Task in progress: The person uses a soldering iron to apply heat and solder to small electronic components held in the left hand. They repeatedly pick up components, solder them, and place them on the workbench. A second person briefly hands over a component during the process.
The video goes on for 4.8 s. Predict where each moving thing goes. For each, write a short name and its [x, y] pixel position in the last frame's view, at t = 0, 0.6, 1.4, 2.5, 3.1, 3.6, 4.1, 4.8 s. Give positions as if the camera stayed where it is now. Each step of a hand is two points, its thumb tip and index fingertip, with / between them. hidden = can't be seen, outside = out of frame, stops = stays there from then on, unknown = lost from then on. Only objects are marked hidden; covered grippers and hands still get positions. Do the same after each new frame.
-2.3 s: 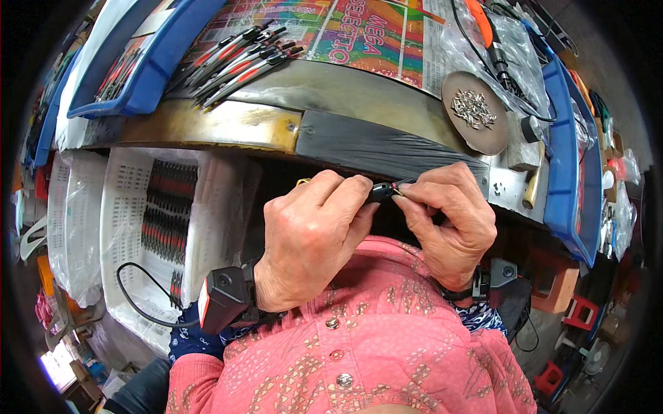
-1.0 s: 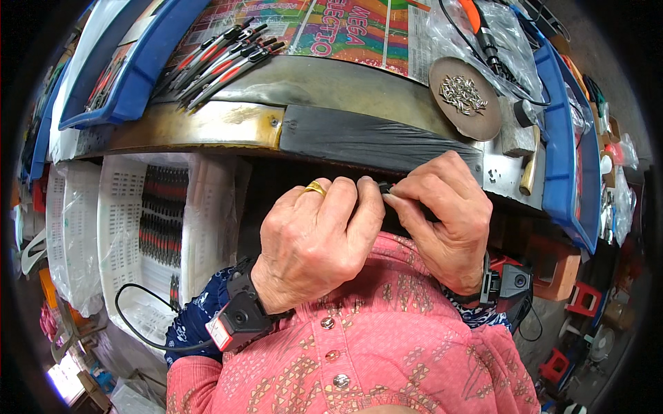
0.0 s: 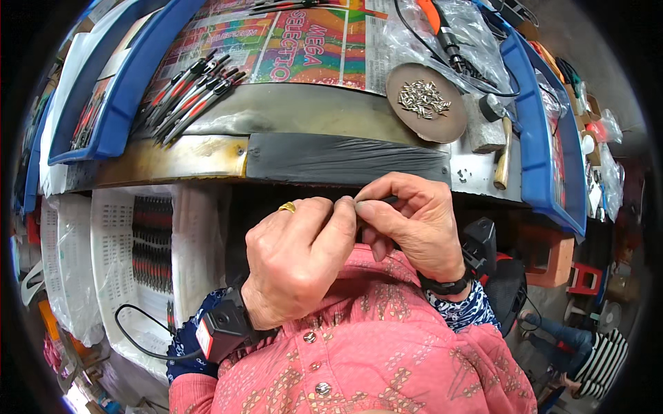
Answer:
black and red drawing compass: hidden [345, 192] [337, 193] [330, 192] [333, 194] hidden hidden [338, 199]
small silver screw: hidden hidden hidden [356, 193] [346, 199] [345, 200] [342, 199] hidden
left hand: [340, 227]/[345, 200] [334, 206]/[333, 184] [331, 208]/[327, 186] [323, 207]/[318, 189] [319, 210]/[317, 186] unknown
right hand: [361, 202]/[356, 205] [434, 138]/[448, 116] [420, 143]/[434, 121] [363, 200]/[374, 188] [356, 204]/[363, 190] [358, 208]/[360, 191] [354, 210]/[357, 193] [349, 201]/[363, 175]

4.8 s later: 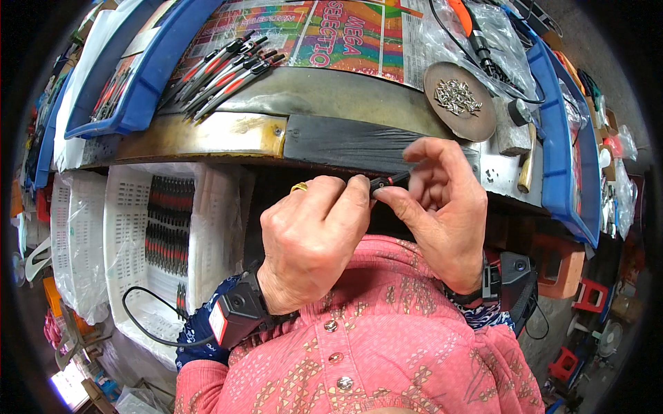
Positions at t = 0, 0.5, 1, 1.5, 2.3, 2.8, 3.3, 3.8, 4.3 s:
black and red drawing compass: [375, 186] [375, 194] [368, 198] [356, 210] hidden hidden [352, 195] [335, 188] [321, 184]
left hand: [357, 204]/[361, 179] [361, 209]/[365, 189] [363, 209]/[360, 191] [372, 220]/[361, 224] [374, 227]/[360, 237] [371, 226]/[357, 237] [348, 201]/[346, 200] [331, 194]/[331, 191] [318, 191]/[317, 186]
right hand: [386, 189]/[402, 164] [388, 187]/[374, 183] [385, 184]/[370, 181] [379, 207]/[368, 207] [377, 215]/[369, 215] [375, 216]/[369, 220] [473, 60]/[472, 61] [441, 29]/[449, 34] [467, 15]/[480, 23]

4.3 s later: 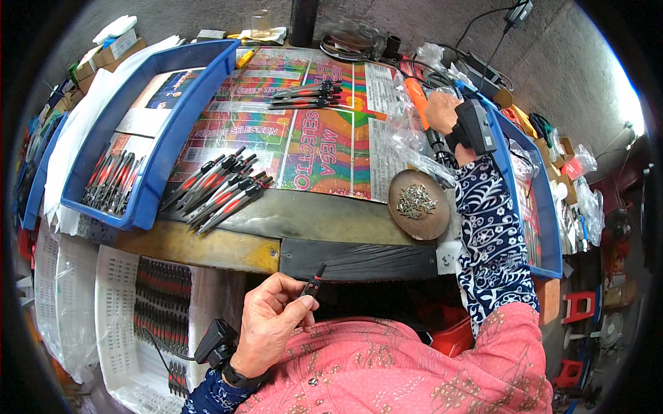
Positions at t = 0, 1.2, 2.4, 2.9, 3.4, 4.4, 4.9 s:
black and red drawing compass: [310, 291] [312, 321] [316, 294] stops
orange and black electric screwdriver: [424, 112] [525, 214] [404, 312] [395, 316] [384, 317] [389, 317] [393, 313]
left hand: [309, 297]/[306, 292] [318, 298]/[321, 286] [329, 286]/[328, 287] stops
right hand: [425, 105]/[436, 110] [565, 195]/[533, 143] [446, 355]/[411, 268] [429, 378]/[400, 292] [416, 382]/[389, 305] [453, 366]/[380, 276] [460, 371]/[390, 281]

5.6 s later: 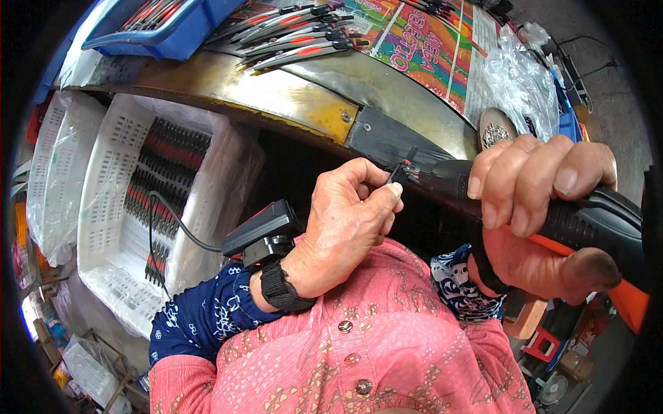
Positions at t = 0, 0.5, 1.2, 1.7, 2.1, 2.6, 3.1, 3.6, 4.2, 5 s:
black and red drawing compass: [398, 177] [398, 177] [399, 177] [393, 176] [332, 81] [352, 52] [370, 48] stops
orange and black electric screwdriver: [561, 214] [561, 211] [558, 194] [584, 229] [603, 245] [598, 233] [597, 214] [595, 205] [599, 229] [583, 238]
black and red drawing compass: hidden hidden hidden hidden hidden hidden hidden hidden [447, 57] [392, 187]
left hand: [401, 187]/[394, 189] [401, 186]/[396, 190] [400, 184]/[395, 190] [396, 187]/[389, 179] [341, 87]/[337, 66] [343, 57]/[351, 40] outside outside [450, 68]/[438, 58] [399, 185]/[398, 191]
right hand: [595, 315]/[558, 177] [597, 311]/[554, 174] [597, 287]/[531, 145] [600, 262]/[525, 113] [615, 293]/[600, 179] [561, 231]/[582, 183] [589, 242]/[575, 179] [588, 233]/[572, 177] [601, 267]/[583, 190] [589, 306]/[573, 193]

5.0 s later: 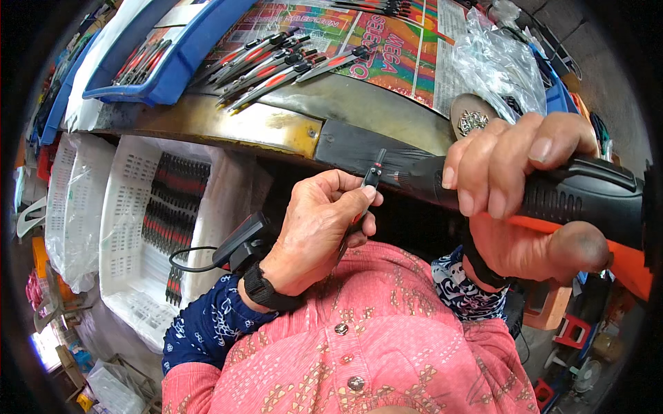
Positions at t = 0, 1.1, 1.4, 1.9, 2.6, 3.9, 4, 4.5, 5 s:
orange and black electric screwdriver: [549, 202] [511, 181] [508, 171] [501, 166] hidden [478, 145] [471, 146] [550, 191] [589, 206]
black and red drawing compass: [366, 190] [373, 183] [374, 183] [374, 182] [373, 182] [373, 184] [372, 184] [366, 188] [267, 43]
left hand: [372, 188]/[373, 194] [374, 192]/[376, 200] [378, 190]/[376, 198] [377, 189]/[378, 196] [377, 187]/[377, 197] [376, 191]/[372, 201] [376, 189]/[373, 200] [374, 200]/[361, 179] [291, 70]/[288, 53]
right hand: [572, 285]/[528, 154] [571, 279]/[500, 133] [575, 276]/[496, 124] [583, 289]/[490, 121] unknown

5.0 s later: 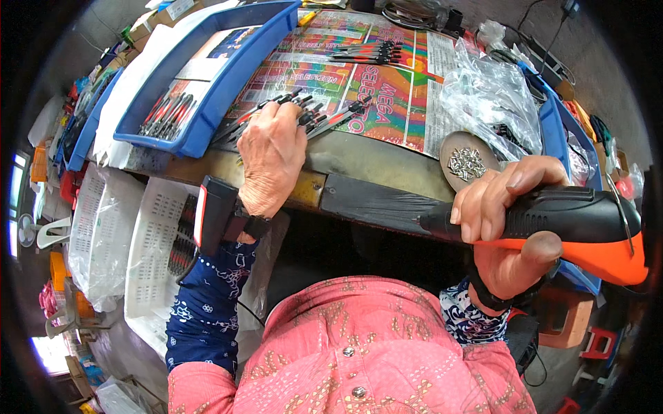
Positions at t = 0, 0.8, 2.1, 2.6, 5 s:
black and red drawing compass: [337, 119] [357, 127] [338, 133] stops
orange and black electric screwdriver: [544, 226] [553, 215] [560, 199] [548, 215] hidden
black and red drawing compass: hidden hidden [367, 65] [387, 91] [374, 225]
left hand: [298, 129]/[294, 114] [344, 137]/[337, 134] [365, 70]/[362, 62] [400, 104]/[391, 89] [376, 232]/[377, 239]
right hand: [566, 257]/[508, 171] [540, 238]/[516, 177] [522, 242]/[533, 171] [570, 266]/[534, 185] unknown

